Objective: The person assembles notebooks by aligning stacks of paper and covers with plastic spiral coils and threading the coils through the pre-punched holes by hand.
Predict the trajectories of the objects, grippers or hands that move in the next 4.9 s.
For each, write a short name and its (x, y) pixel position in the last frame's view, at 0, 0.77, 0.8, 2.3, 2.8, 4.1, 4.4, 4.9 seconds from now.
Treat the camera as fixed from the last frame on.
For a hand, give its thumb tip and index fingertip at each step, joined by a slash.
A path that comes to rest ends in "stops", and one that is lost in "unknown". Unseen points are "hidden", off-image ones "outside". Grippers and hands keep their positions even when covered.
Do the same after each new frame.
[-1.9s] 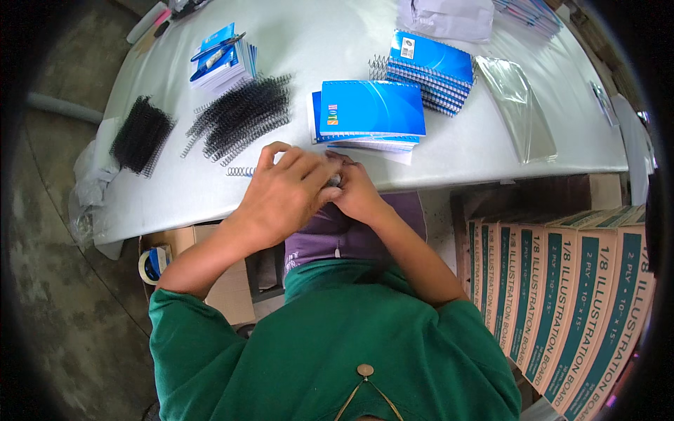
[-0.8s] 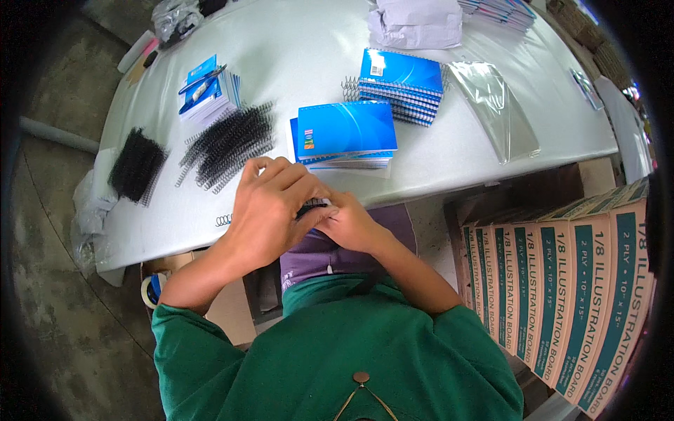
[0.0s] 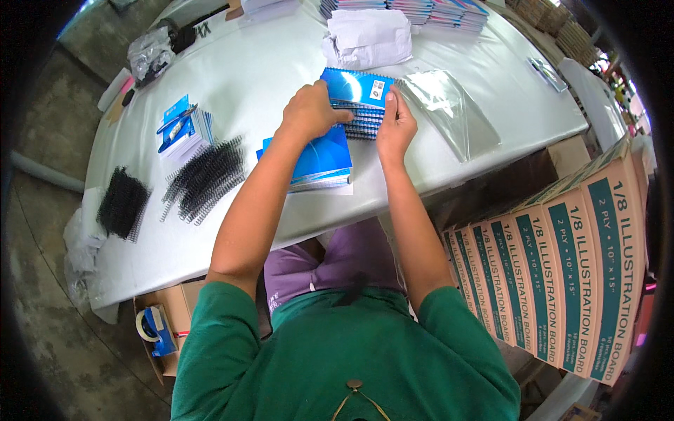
blue notebook: (316, 156) (316, 156) (316, 156) (308, 143) (309, 138) (293, 198) stops
black spiral coil: hidden hidden hidden hidden hidden hidden (213, 200) (233, 213)
left hand: (344, 107)/(326, 86) (311, 126)/(301, 100) (305, 146)/(299, 117) (277, 148)/(276, 143) (282, 156)/(281, 141) (240, 195)/(230, 190) (231, 192)/(224, 186) (250, 200)/(252, 201)
right hand: (392, 95)/(393, 89) (406, 108)/(416, 101) (413, 116)/(421, 107) (338, 158)/(347, 140) (355, 107)/(349, 114) (300, 204)/(290, 187) stops

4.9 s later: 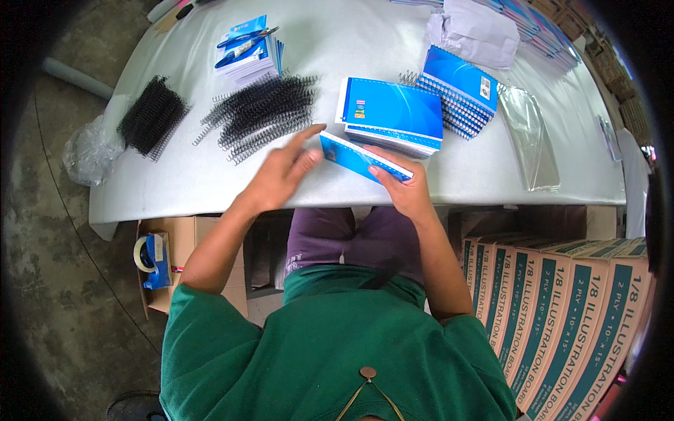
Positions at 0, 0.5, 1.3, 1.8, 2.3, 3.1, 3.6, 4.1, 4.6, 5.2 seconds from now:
blue notebook: (362, 159) (359, 163) (341, 179) (328, 197) (335, 188) (344, 177) (344, 178) (423, 131) (463, 77) (463, 78)
black spiral coil: (290, 158) (287, 147) (289, 147) (279, 171) (302, 173) (324, 167) (322, 169) (410, 125) (453, 90) (455, 92)
left hand: (316, 150)/(314, 151) (308, 136)/(307, 146) (327, 206)/(323, 156) (329, 202)/(280, 137) (346, 233)/(342, 197) (362, 197)/(375, 177) (359, 196)/(367, 180) (443, 144)/(439, 116) (431, 84)/(426, 55) (382, 135)/(390, 105)
right hand: (371, 170)/(366, 148) (372, 173)/(365, 154) (354, 192)/(348, 172) (348, 203)/(333, 184) (344, 204)/(336, 174) (342, 188)/(354, 147) (342, 185)/(358, 143) (425, 144)/(466, 99) (488, 109)/(500, 92) (484, 152)/(498, 135)

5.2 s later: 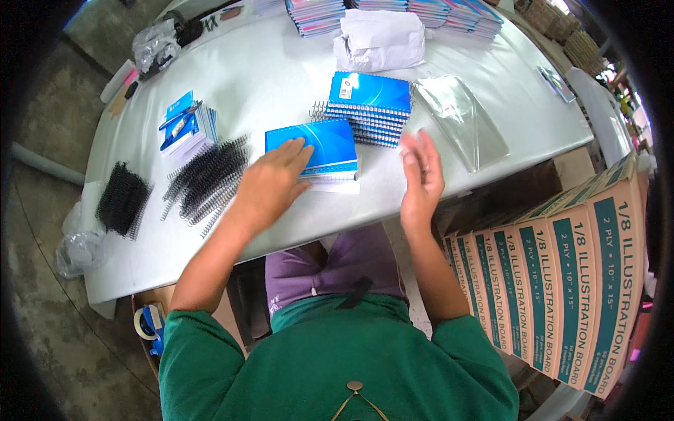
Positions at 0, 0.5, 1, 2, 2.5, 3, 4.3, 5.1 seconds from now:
blue notebook: (313, 145) (320, 215) (293, 221) (296, 212) (293, 207) (291, 207) (284, 240) (268, 228)
black spiral coil: hidden hidden (213, 206) (230, 213) (231, 216) (227, 207) (233, 225) (254, 225)
left hand: (305, 174)/(305, 145) (275, 228)/(272, 193) (229, 207)/(220, 198) (243, 203)/(257, 206) (239, 205)/(244, 218) (246, 213)/(245, 202) (276, 244)/(237, 208) (315, 274)/(293, 234)
right hand: (404, 155)/(417, 133) (337, 213)/(321, 188) (306, 224)/(294, 206) (307, 217)/(298, 202) (302, 213)/(293, 198) (302, 214)/(292, 199) (295, 242)/(276, 228) (284, 243)/(278, 200)

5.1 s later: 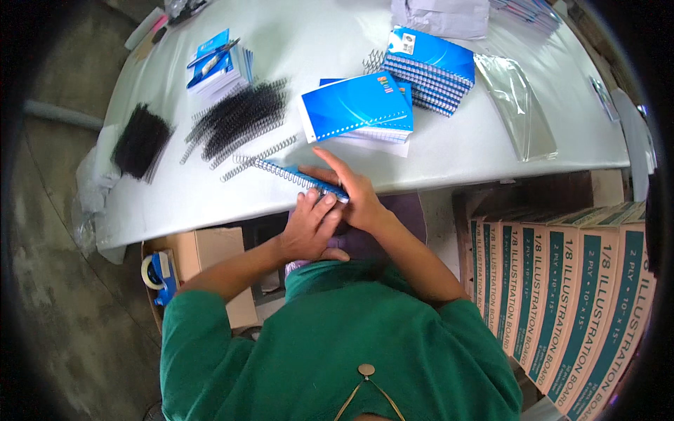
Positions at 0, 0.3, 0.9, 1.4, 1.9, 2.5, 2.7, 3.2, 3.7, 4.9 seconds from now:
blue notebook: (301, 180) (318, 179) (315, 173) (316, 172) (412, 89) (434, 51) stops
blue notebook: (355, 106) (355, 106) (355, 106) (355, 106) (355, 106) (355, 106) (355, 106) (372, 157) (346, 165) (349, 160)
black spiral coil: (286, 175) (290, 173) (295, 167) (295, 166) (440, 56) (440, 34) stops
black spiral coil: hidden hidden hidden hidden hidden hidden hidden hidden (248, 145) (266, 150)
left hand: (344, 237)/(329, 190) (351, 191)/(305, 123) (338, 192)/(344, 167) (334, 184)/(341, 167) (380, 115)/(329, 55) (423, 63)/(398, 34) (410, 63)/(384, 28) (337, 177)/(340, 145) (310, 170)/(309, 147) (295, 149)/(292, 138)
right hand: (317, 199)/(317, 150) (315, 192)/(310, 156) (319, 185)/(318, 158) (324, 180)/(321, 152) (458, 118)/(475, 93) (469, 68)/(473, 62) (467, 68)/(480, 62) (349, 206)/(366, 173) (352, 174)/(350, 152) (354, 166)/(345, 149)

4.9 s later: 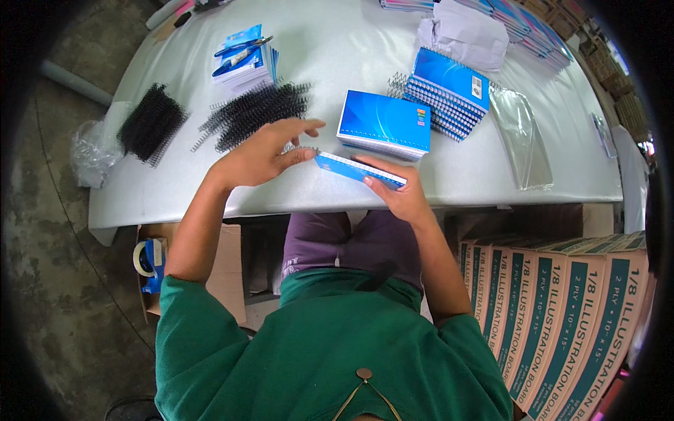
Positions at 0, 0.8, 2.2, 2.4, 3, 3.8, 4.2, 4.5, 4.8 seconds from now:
blue notebook: (358, 172) (326, 200) (321, 178) (328, 177) (361, 179) (453, 79) stops
blue notebook: (385, 120) (385, 120) (385, 120) (385, 120) (385, 120) (385, 120) (385, 120) (381, 125) (346, 160)
black spiral coil: (286, 151) (270, 168) (312, 172) (316, 170) (357, 157) (444, 92) stops
left hand: (315, 154)/(313, 143) (308, 187)/(264, 135) (352, 237)/(347, 193) (353, 196)/(364, 179) (360, 157)/(351, 115) (424, 89)/(412, 60) (401, 99)/(399, 65) (354, 159)/(359, 134) (305, 162)/(304, 118)
right hand: (368, 178)/(360, 160) (342, 203)/(329, 183) (333, 194)/(331, 165) (332, 193)/(334, 163) (363, 179)/(390, 141) (479, 103)/(487, 89) (485, 119)/(502, 110) (367, 208)/(402, 173) (377, 183)/(374, 171)

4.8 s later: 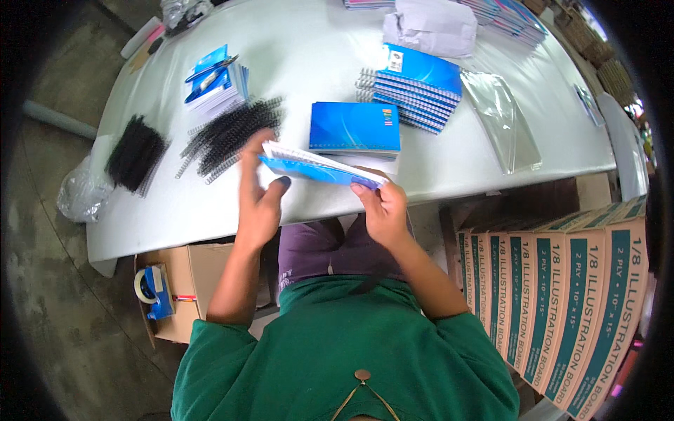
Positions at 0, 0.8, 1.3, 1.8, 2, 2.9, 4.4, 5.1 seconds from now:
blue notebook: (321, 169) (329, 174) (331, 171) (330, 173) (329, 177) (320, 208) (312, 193) (308, 187)
black spiral coil: hidden (239, 155) (260, 168) (255, 162) (257, 158) (264, 180) (300, 185) (292, 181)
left hand: (279, 178)/(272, 135) (256, 154)/(249, 145) (279, 160)/(273, 168) (277, 157)/(269, 157) (280, 159)/(277, 142) (301, 236)/(260, 188) (342, 272)/(333, 216) (333, 205)/(336, 189)
right hand: (353, 188)/(349, 177) (340, 182)/(333, 163) (341, 178)/(334, 158) (341, 182)/(334, 164) (339, 182)/(332, 166) (327, 208)/(316, 192) (319, 208)/(316, 178) (317, 195)/(324, 172)

